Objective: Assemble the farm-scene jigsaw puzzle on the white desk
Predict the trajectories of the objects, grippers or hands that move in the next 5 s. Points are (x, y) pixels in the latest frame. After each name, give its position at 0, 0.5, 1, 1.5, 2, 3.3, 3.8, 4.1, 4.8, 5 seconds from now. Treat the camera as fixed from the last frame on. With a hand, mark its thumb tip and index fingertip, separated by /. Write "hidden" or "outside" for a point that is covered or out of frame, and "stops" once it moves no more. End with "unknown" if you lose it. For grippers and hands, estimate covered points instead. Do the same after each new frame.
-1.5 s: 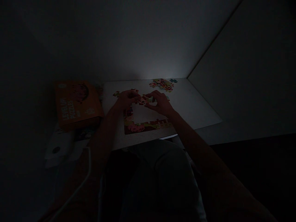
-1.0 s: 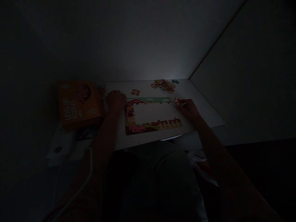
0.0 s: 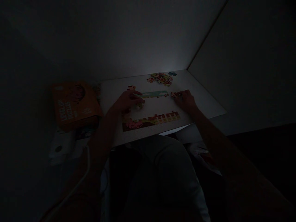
pink and brown edge puzzle piece: (174, 94) (174, 95) (174, 95) (174, 95) (174, 94) (172, 94) (168, 101) (168, 102) stops
green and yellow edge puzzle piece: (140, 105) (147, 107) (153, 105) (166, 98) stops
left hand: (144, 101)/(141, 96) (145, 113)/(141, 106) (149, 109)/(149, 102) (164, 100)/(164, 96) (165, 100)/(163, 98) (163, 99)/(163, 95) (137, 99)/(136, 96) (130, 105)/(127, 101) stops
right hand: (173, 97)/(176, 95) (174, 98)/(176, 94) (174, 97)/(176, 94) (173, 96)/(177, 93) (174, 97)/(177, 93) (171, 99)/(173, 93) (168, 104)/(167, 97) (169, 102)/(168, 99) stops

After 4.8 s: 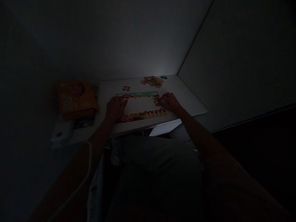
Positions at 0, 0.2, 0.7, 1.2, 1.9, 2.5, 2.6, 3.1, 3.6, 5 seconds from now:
red and pink edge puzzle piece: (126, 88) (126, 88) (126, 88) (126, 88) (126, 88) (127, 87) (133, 85) (161, 105) stops
right hand: (158, 102)/(157, 100) (158, 103)/(157, 100) (157, 103)/(157, 101) (157, 103)/(157, 100) (140, 93)/(140, 91) (128, 86)/(129, 85) (134, 84)/(136, 83) (163, 103)/(163, 103) (163, 102)/(162, 102) (160, 107)/(157, 104)

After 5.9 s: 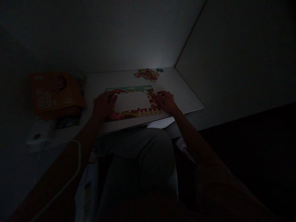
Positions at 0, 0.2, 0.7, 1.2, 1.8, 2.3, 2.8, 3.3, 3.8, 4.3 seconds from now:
partly assembled farm puzzle border: (132, 102) (132, 102) (132, 102) (131, 102) (130, 103) (124, 102) stops
pile of loose colorful puzzle pieces: (148, 75) (148, 75) (148, 75) (148, 75) (148, 75) (148, 75) (145, 73) (157, 80) (161, 84) (161, 84)
pink puzzle piece with teal back: (160, 70) (160, 70) (160, 70) (160, 70) (160, 70) (160, 70) (160, 70) (160, 70) (158, 70) (174, 84)
left hand: (115, 96)/(114, 94) (116, 97)/(114, 94) (114, 110)/(113, 99) (116, 115)/(112, 101) (116, 115)/(111, 101) (111, 111)/(107, 100) (111, 113)/(107, 101) stops
right hand: (155, 99)/(153, 95) (154, 100)/(152, 96) (152, 103)/(151, 96) (152, 103)/(149, 97) (144, 104)/(145, 95) (139, 102)/(139, 94) (140, 77)/(142, 72) (151, 82)/(153, 78) (157, 75)/(156, 72) (175, 85)/(174, 84)

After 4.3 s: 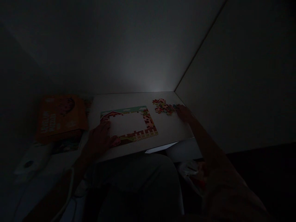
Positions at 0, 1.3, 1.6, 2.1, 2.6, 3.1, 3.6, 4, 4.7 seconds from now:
pink puzzle piece with teal back: (176, 107) (174, 120) (174, 120) (174, 120) (174, 120) (174, 120) (173, 119) (169, 118) (141, 127)
pink and yellow inner puzzle piece: hidden (151, 111) (140, 124) (140, 123) (139, 123) (137, 123) stops
left hand: (113, 135)/(112, 123) (120, 137)/(114, 125) stops
right hand: (176, 108)/(175, 106) (145, 115)/(151, 108) (138, 125)/(143, 116) (147, 123)/(147, 116) (138, 120)/(142, 120) (136, 123)/(139, 120) (165, 116)/(173, 111) (164, 117)/(170, 112) (142, 128)/(141, 121)

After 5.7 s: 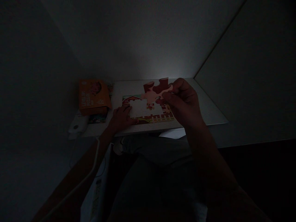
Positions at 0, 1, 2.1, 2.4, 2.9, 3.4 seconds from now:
pink puzzle piece with teal back: (157, 91) (159, 105) stops
left hand: (136, 119)/(132, 107) (150, 117)/(149, 107) (157, 119)/(156, 108) stops
right hand: (163, 93)/(166, 88) (160, 102)/(162, 101) (160, 103)/(162, 103) (160, 103)/(162, 101) stops

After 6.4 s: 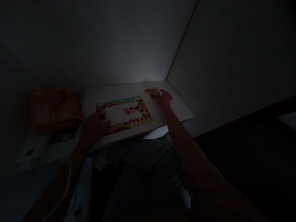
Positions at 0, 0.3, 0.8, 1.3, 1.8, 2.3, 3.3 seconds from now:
yellow-green inner puzzle piece: hidden (154, 96) (146, 92) (112, 115) (108, 117) (102, 116) (102, 117)
left hand: (108, 121)/(105, 114) (108, 121)/(105, 114) (109, 121)/(105, 114) (110, 125)/(108, 113) (109, 122)/(105, 115) (106, 119)/(100, 115) (95, 114)/(92, 115)
right hand: (155, 96)/(160, 91) (154, 94)/(157, 93) (145, 95)/(147, 91) (115, 118)/(113, 110) (116, 121)/(112, 113) (119, 125)/(114, 115) (123, 127)/(121, 120)

